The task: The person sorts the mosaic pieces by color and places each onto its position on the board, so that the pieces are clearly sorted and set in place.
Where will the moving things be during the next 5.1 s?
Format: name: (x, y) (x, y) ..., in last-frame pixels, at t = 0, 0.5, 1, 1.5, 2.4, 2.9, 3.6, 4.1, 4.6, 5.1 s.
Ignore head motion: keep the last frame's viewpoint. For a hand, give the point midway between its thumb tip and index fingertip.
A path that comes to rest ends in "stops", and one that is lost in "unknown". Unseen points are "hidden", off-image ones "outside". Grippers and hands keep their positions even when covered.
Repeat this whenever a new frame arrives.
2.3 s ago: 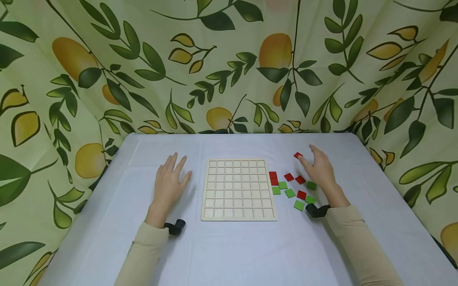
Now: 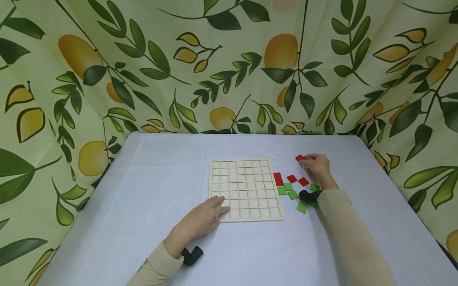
red square mosaic tile: (300, 158) (291, 159) (276, 166) (266, 170) (250, 174) (244, 174) (233, 176) (225, 177) (220, 177) (218, 176)
right hand: (307, 160) (298, 161) (283, 168) (270, 172) (255, 176) (248, 177) (237, 178) (230, 178) (224, 178) (221, 178)

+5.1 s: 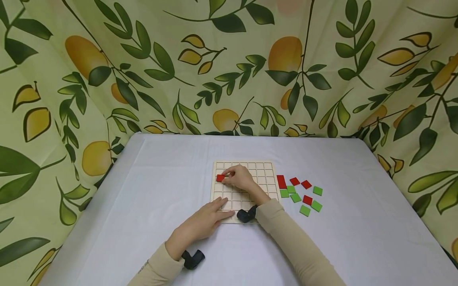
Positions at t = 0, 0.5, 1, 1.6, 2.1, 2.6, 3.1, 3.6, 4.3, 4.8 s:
right hand: (224, 180) (222, 181) (224, 180) (234, 183) (249, 183) (260, 182) (272, 181) (284, 181) (298, 182) (307, 183)

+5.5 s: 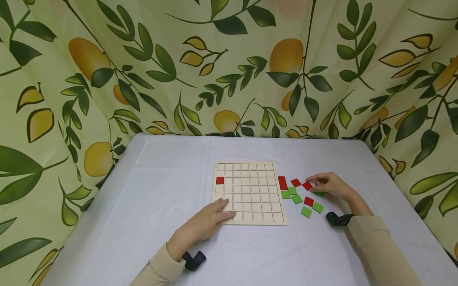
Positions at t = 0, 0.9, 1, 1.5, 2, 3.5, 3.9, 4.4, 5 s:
red square mosaic tile: (308, 186) (307, 186) (307, 186) (307, 185) (302, 186) (279, 190) (273, 187) (265, 187) (257, 186)
right hand: (312, 186) (313, 187) (312, 187) (314, 186) (308, 188) (285, 192) (278, 191) (270, 190) (263, 189)

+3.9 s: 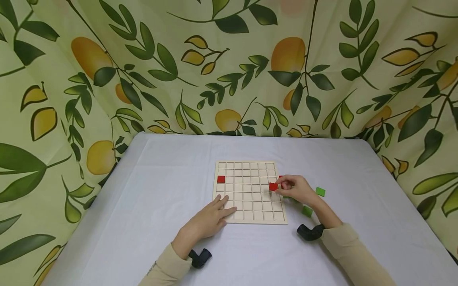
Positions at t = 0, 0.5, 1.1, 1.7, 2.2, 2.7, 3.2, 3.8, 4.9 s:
red square mosaic tile: (273, 187) (265, 186) (258, 185) (251, 182) (246, 182) (242, 182) (238, 180) (234, 180) (230, 179)
right hand: (279, 190) (271, 189) (264, 188) (255, 186) (251, 185) (247, 185) (242, 182) (238, 181) (233, 180)

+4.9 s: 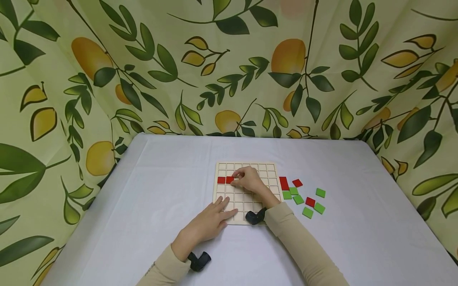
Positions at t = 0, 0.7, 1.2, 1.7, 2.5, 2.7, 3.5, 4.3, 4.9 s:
right hand: (233, 181) (235, 181) (241, 181) (248, 182) (264, 182) (268, 182) (283, 183) (296, 182) (300, 184)

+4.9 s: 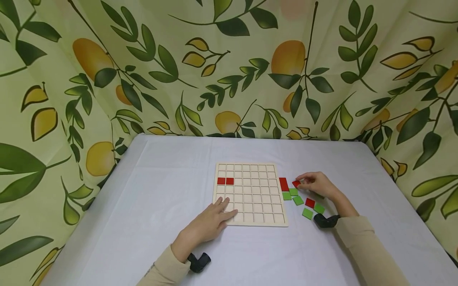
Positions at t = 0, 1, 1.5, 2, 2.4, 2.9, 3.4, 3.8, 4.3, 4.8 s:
red square mosaic tile: (296, 184) (296, 184) (296, 184) (295, 183) (293, 183) (288, 184) (286, 183) (282, 182) (277, 183) (271, 182)
right hand: (300, 184) (302, 186) (303, 185) (302, 184) (299, 185) (295, 186) (292, 185) (289, 185) (282, 185) (276, 185)

